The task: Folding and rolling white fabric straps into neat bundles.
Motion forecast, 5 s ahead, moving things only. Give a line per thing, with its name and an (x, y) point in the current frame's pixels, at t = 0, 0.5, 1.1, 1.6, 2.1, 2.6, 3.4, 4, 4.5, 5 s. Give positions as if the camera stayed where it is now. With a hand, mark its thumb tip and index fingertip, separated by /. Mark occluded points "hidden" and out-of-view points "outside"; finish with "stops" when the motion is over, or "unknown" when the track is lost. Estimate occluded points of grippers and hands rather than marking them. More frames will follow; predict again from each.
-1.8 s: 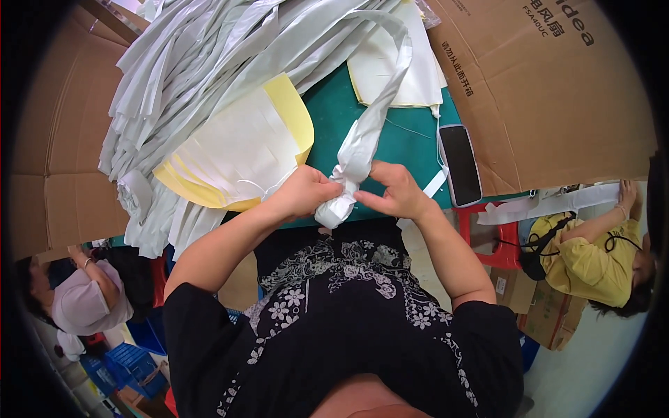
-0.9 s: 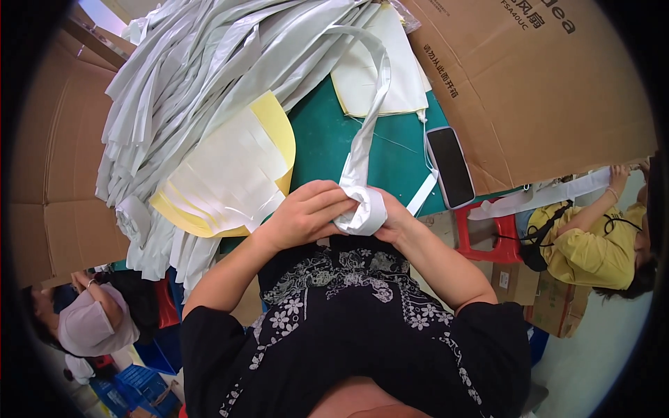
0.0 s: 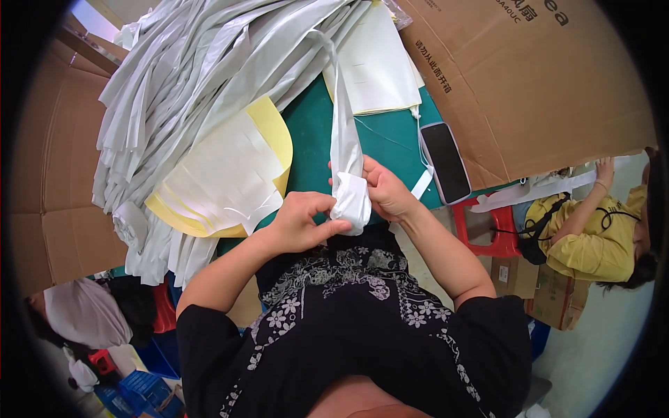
white fabric strap: (350, 196) (352, 181) (336, 196) (330, 178) (336, 189) (340, 219) (344, 163) (346, 173) (388, 99) (287, 116)
yellow sheet of white stickers: (224, 172) (224, 172) (224, 172) (224, 172) (224, 172) (224, 172) (224, 172) (224, 172) (224, 172) (231, 192)
left hand: (345, 231)/(337, 217) (343, 231)/(340, 203) (339, 231)/(333, 221) (327, 217)/(322, 193) (340, 223)/(334, 215) (339, 199)/(349, 205) (344, 197)/(342, 173) (342, 198)/(319, 155) (245, 188)/(247, 180) (257, 161)/(262, 149)
right hand: (350, 188)/(338, 157) (348, 175)/(335, 174) (343, 201)/(316, 155) (325, 178)/(313, 180) (348, 164)/(307, 132) (363, 228)/(321, 179) (353, 180)/(347, 155) (341, 202)/(340, 178) (395, 114)/(386, 105) (283, 136)/(305, 137)

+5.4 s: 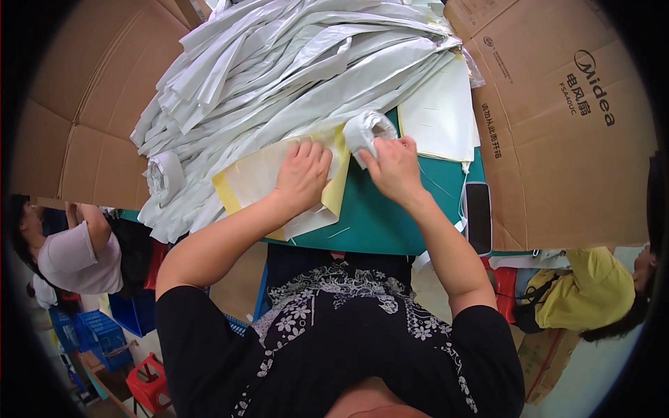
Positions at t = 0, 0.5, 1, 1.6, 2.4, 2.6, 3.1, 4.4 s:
white fabric strap: (368, 135) (314, 130) (288, 81) (293, 63) (309, 46) (309, 46) (306, 49) (260, 172)
yellow sheet of white stickers: (277, 183) (298, 197) (288, 68) (292, 85) stops
white sticker strip: hidden hidden hidden hidden hidden hidden (213, 172) (316, 227)
left hand: (327, 177)/(316, 161) (257, 159)/(262, 157) (302, 25)/(301, 16) (187, 50)/(180, 41) (328, 113)/(314, 103) (325, 113)/(320, 105) (193, 187)/(201, 186) (302, 235)/(299, 236)
right hand: (362, 154)/(377, 157) (334, 167)/(340, 148) (287, 83)/(304, 84) (300, 67)/(303, 78) (313, 32)/(305, 46) (313, 33)/(305, 47) (310, 39)/(304, 53) (285, 203)/(272, 181)

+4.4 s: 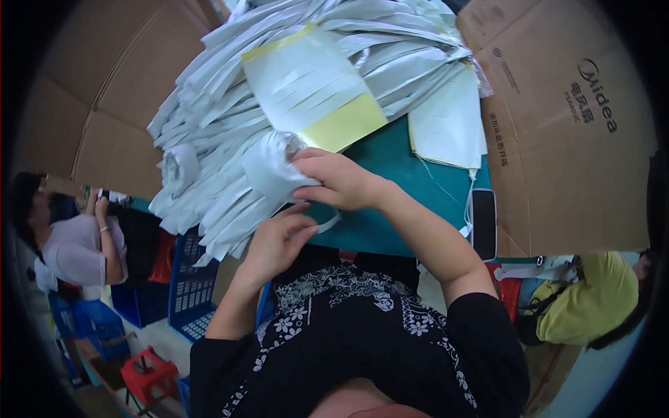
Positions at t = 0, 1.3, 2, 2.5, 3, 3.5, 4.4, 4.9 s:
white fabric strap: (277, 165) (373, 197) (367, 195) (365, 200) (385, 185) (381, 188) (373, 244) (370, 241)
white sticker strip: (327, 223) (344, 211) (360, 206) (372, 203) (378, 195) (384, 210) (368, 240) hidden
left hand: (312, 230)/(310, 231) (358, 215)/(354, 217) (360, 227)/(364, 206) (356, 235)/(386, 190) (369, 220)/(363, 202) (370, 213)/(379, 209) (348, 237)/(366, 236) (350, 243)/(356, 231)
right hand: (299, 197)/(288, 175) (390, 206)/(369, 205) (372, 226)/(377, 197) (364, 232)/(390, 206) (385, 219)/(391, 208) (391, 216)/(390, 203) (373, 237)/(368, 241) (372, 225)/(365, 239)

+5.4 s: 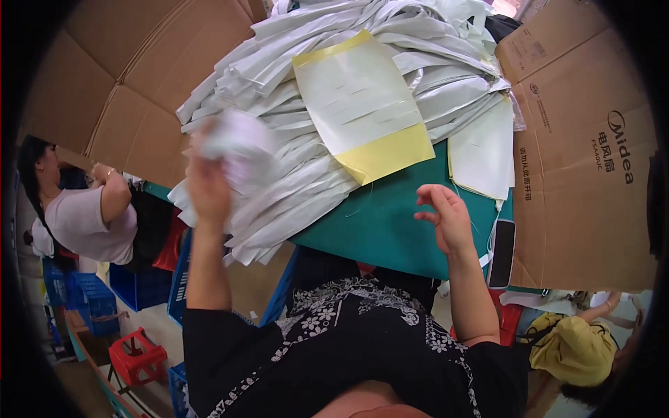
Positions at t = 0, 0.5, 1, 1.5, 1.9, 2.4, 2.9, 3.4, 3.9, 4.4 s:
white fabric strap: (240, 148) (186, 124) stops
white fabric strap: hidden hidden (345, 165) (400, 189) (403, 201) (390, 219) (386, 232) (388, 237) (386, 245) (403, 239)
yellow sheet of white stickers: (361, 107) (353, 105) (494, 154) (497, 163) stops
left hand: (217, 150)/(213, 128) (176, 120)/(157, 125) (307, 183)/(300, 171) (361, 244)/(358, 237) (349, 272)/(371, 282) (360, 283)/(371, 281) (381, 245)/(384, 254) (387, 232)/(385, 240) (397, 228)/(398, 239) (382, 251)/(397, 245)
right hand: (431, 190)/(418, 191) (415, 123)/(414, 125) (524, 183)/(528, 180) (374, 200)/(360, 206) (384, 212)/(368, 215) (392, 211)/(384, 210) (398, 218)/(391, 207) (410, 229)/(408, 204) (395, 249)/(394, 244) (403, 238)/(391, 238)

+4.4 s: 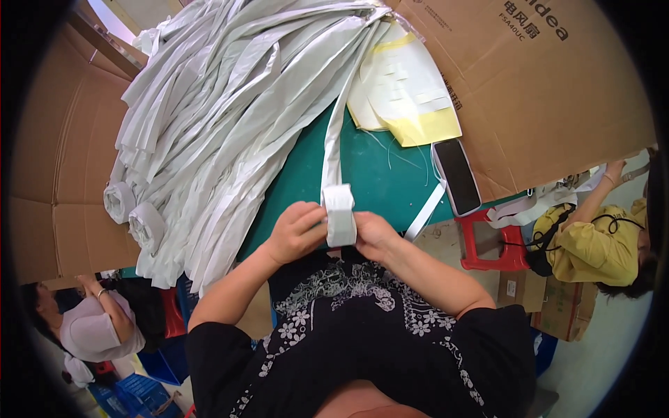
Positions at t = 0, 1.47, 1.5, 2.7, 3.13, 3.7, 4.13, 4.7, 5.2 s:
white fabric strap: (338, 212) (341, 203) (341, 204) (343, 230) (365, 183) (490, 143) (475, 130) (449, 126) (430, 121)
white sticker strip: hidden hidden hidden hidden hidden hidden (434, 111) (420, 114) (323, 107)
left hand: (322, 233)/(330, 222) (334, 209)/(334, 218) (334, 205)/(336, 216) (323, 202)/(343, 214) (375, 220)/(369, 197) (426, 112)/(421, 106) (428, 120)/(422, 112) (412, 111)/(412, 106) (321, 93)/(329, 94)
right hand: (339, 211)/(328, 216) (348, 198)/(340, 178) (346, 198)/(340, 180) (353, 220)/(331, 201) (382, 196)/(364, 193) (496, 157)/(489, 144) (485, 139)/(474, 128) (452, 128)/(443, 124) (431, 129)/(429, 128)

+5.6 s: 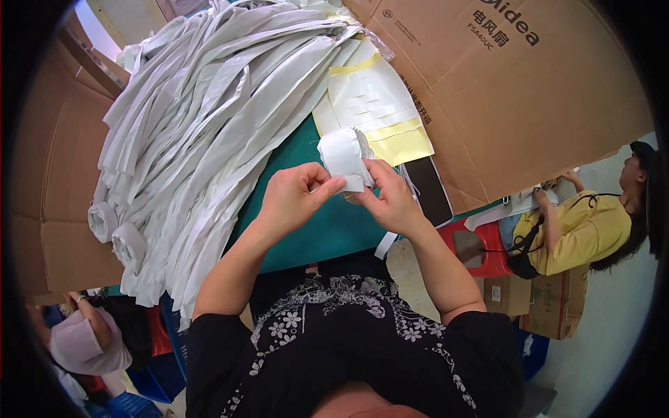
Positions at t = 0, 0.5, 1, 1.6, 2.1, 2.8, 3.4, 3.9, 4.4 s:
white fabric strap: (346, 159) (328, 176) (303, 185) (286, 199) (310, 169) (304, 176) (311, 184) (314, 184) (188, 192)
white sticker strip: (350, 184) (325, 200) (312, 200) (294, 201) (318, 169) (309, 209) hidden hidden hidden
left hand: (338, 183)/(323, 191) (315, 200)/(314, 199) (306, 216)/(302, 201) (290, 242)/(303, 204) (256, 212)/(278, 216) (309, 216)/(310, 221) (313, 214)/(304, 208) (298, 212)/(292, 208) (187, 229)/(175, 230)
right hand: (356, 185)/(357, 162) (349, 179)/(333, 178) (310, 223)/(311, 200) (300, 231)/(309, 200) (317, 202)/(317, 188) (321, 205)/(322, 193) (326, 214)/(325, 202) (314, 211)/(313, 204) (258, 231)/(254, 208)

